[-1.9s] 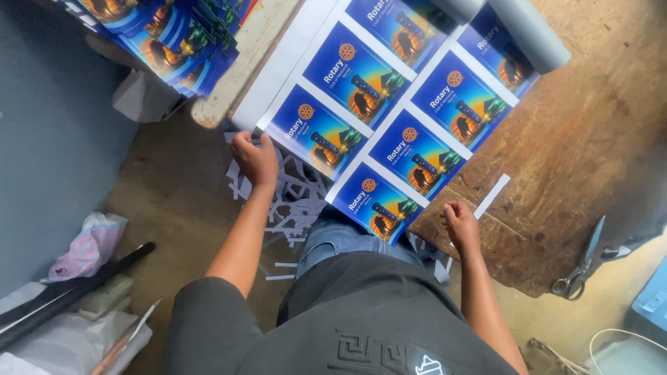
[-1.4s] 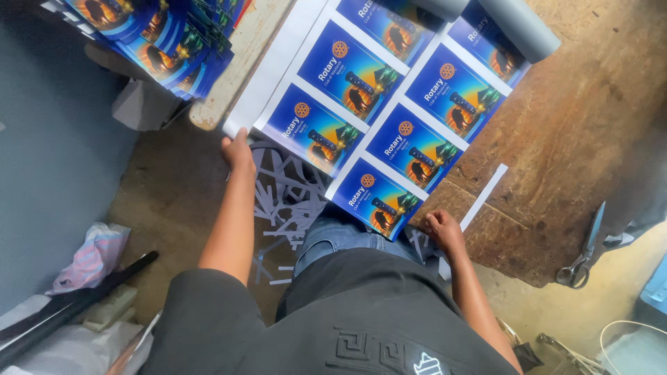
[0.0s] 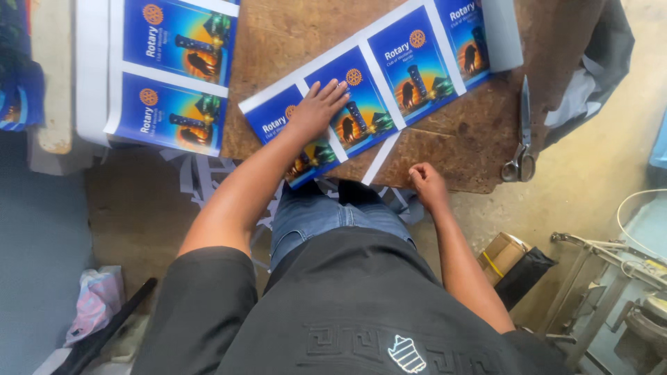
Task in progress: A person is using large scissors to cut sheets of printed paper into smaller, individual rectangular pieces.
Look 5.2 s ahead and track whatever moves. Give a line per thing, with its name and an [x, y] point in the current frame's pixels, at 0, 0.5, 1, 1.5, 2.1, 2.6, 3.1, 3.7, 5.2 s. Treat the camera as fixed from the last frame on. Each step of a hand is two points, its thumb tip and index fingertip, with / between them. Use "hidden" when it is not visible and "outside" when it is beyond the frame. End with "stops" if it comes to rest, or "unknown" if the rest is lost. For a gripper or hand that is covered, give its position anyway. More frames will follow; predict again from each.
large metal scissors: [523, 141] [520, 135] [518, 133] [514, 154] [369, 189] [339, 173] [338, 174] [337, 174] [332, 150]
curled strip of blue Rotary prints: [380, 89] [382, 89] [382, 86] [388, 82] [395, 93] [391, 99] [390, 100] stops
left hand: [330, 128]/[347, 96] [330, 128]/[329, 91] [289, 167]/[290, 174] [293, 143]/[293, 147] [316, 136]/[323, 149] [316, 138]/[323, 152] [315, 139]/[322, 153] [314, 137]/[321, 151] [314, 138]/[312, 153]
right hand: [412, 168]/[413, 168] [507, 163]/[524, 155] [509, 166]/[521, 163] [494, 177]/[496, 173] [375, 217]/[381, 221] [331, 199]/[341, 205] [331, 199]/[340, 206] [334, 200]/[341, 206] [320, 171]/[333, 180]

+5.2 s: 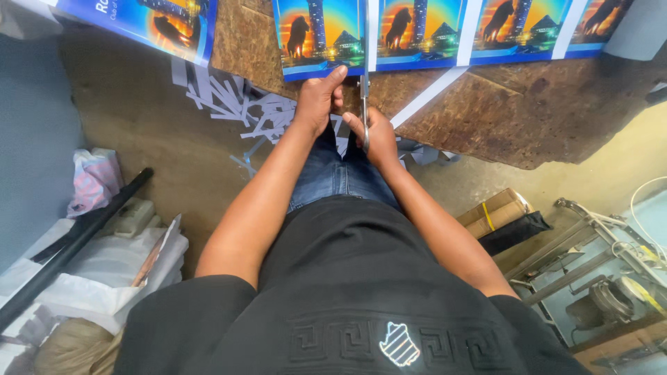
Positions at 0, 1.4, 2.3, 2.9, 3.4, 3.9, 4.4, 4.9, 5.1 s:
large metal scissors: [365, 83] [361, 53] [359, 41] [356, 35] [356, 30] [366, 42] [400, 136] [384, 116] [382, 116]
curled strip of blue Rotary prints: [464, 30] [464, 24] [468, 21] [468, 15] [468, 14] [516, 10] [516, 10] [512, 37] [511, 40]
single blue Rotary print: hidden hidden hidden hidden hidden [295, 29] [266, 28] stops
left hand: [345, 68]/[339, 89] [339, 68]/[331, 98] [339, 69]/[330, 98] [338, 71]/[330, 97] [338, 71]/[329, 94] [317, 60]/[316, 86] [355, 75]/[355, 75] [374, 67]/[373, 79] [373, 67]/[373, 78]
right hand: [345, 115]/[359, 128] [339, 75]/[352, 91] [334, 64]/[354, 81] [332, 50]/[351, 69] [331, 43]/[358, 62] [348, 64]/[363, 81] [398, 178]/[402, 183] [372, 155]/[383, 160] [369, 152]/[381, 158]

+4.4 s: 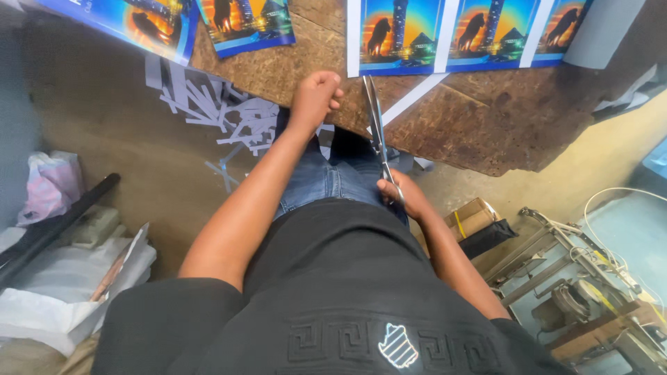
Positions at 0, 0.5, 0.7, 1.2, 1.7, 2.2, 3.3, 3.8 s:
large metal scissors: [379, 141] [364, 121] [362, 121] [360, 120] [359, 120] [360, 108] [359, 94] [360, 90]
curled strip of blue Rotary prints: [486, 33] [481, 53] stops
left hand: [337, 80]/[337, 80] [356, 73]/[355, 84] [355, 73]/[354, 83] [355, 74]/[353, 85] [355, 73]/[353, 83] [353, 75]/[349, 83] [353, 65]/[348, 75] [331, 10]/[330, 26]
right hand: [377, 180]/[381, 186] [353, 158]/[363, 163] [349, 155]/[361, 161] [348, 154]/[359, 160] [350, 155]/[359, 162] [348, 141]/[357, 148] [350, 128]/[357, 136] [349, 122]/[359, 131]

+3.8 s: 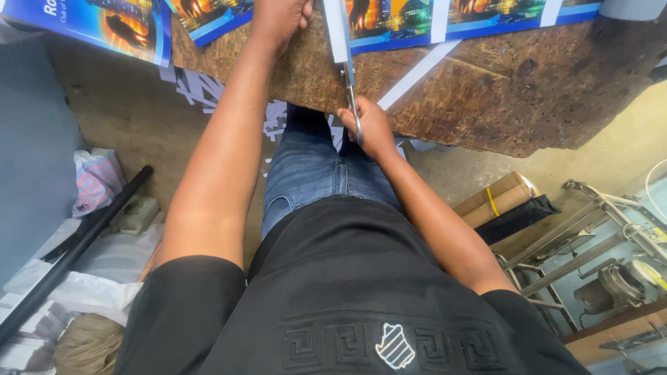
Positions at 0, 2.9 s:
large metal scissors: [349, 75] [348, 51]
right hand: [340, 111]/[351, 121] [336, 82]/[347, 91]

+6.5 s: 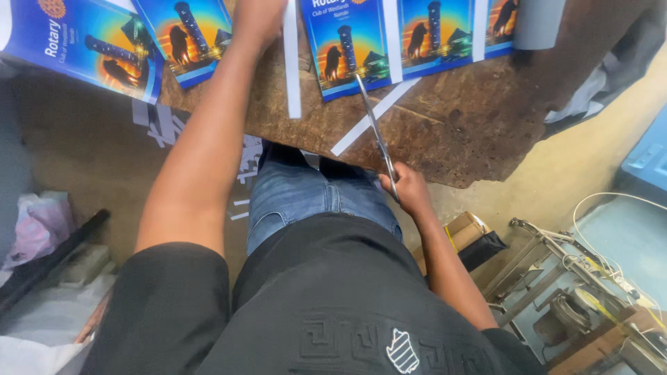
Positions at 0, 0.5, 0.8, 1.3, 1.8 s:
large metal scissors: [378, 141] [445, 121] [442, 119] [463, 109] [489, 90]
curled strip of blue Rotary prints: [427, 33] [424, 11] [419, 1] [345, 41] [355, 41]
left hand: [288, 8]/[282, 17] [336, 88]/[330, 66] [363, 107]/[364, 66] [286, 137]/[287, 110] [289, 127]/[285, 113]
right hand: [379, 177]/[392, 181] [430, 153]/[437, 162] [423, 154]/[431, 165] [444, 135]/[451, 149] [464, 118]/[470, 132]

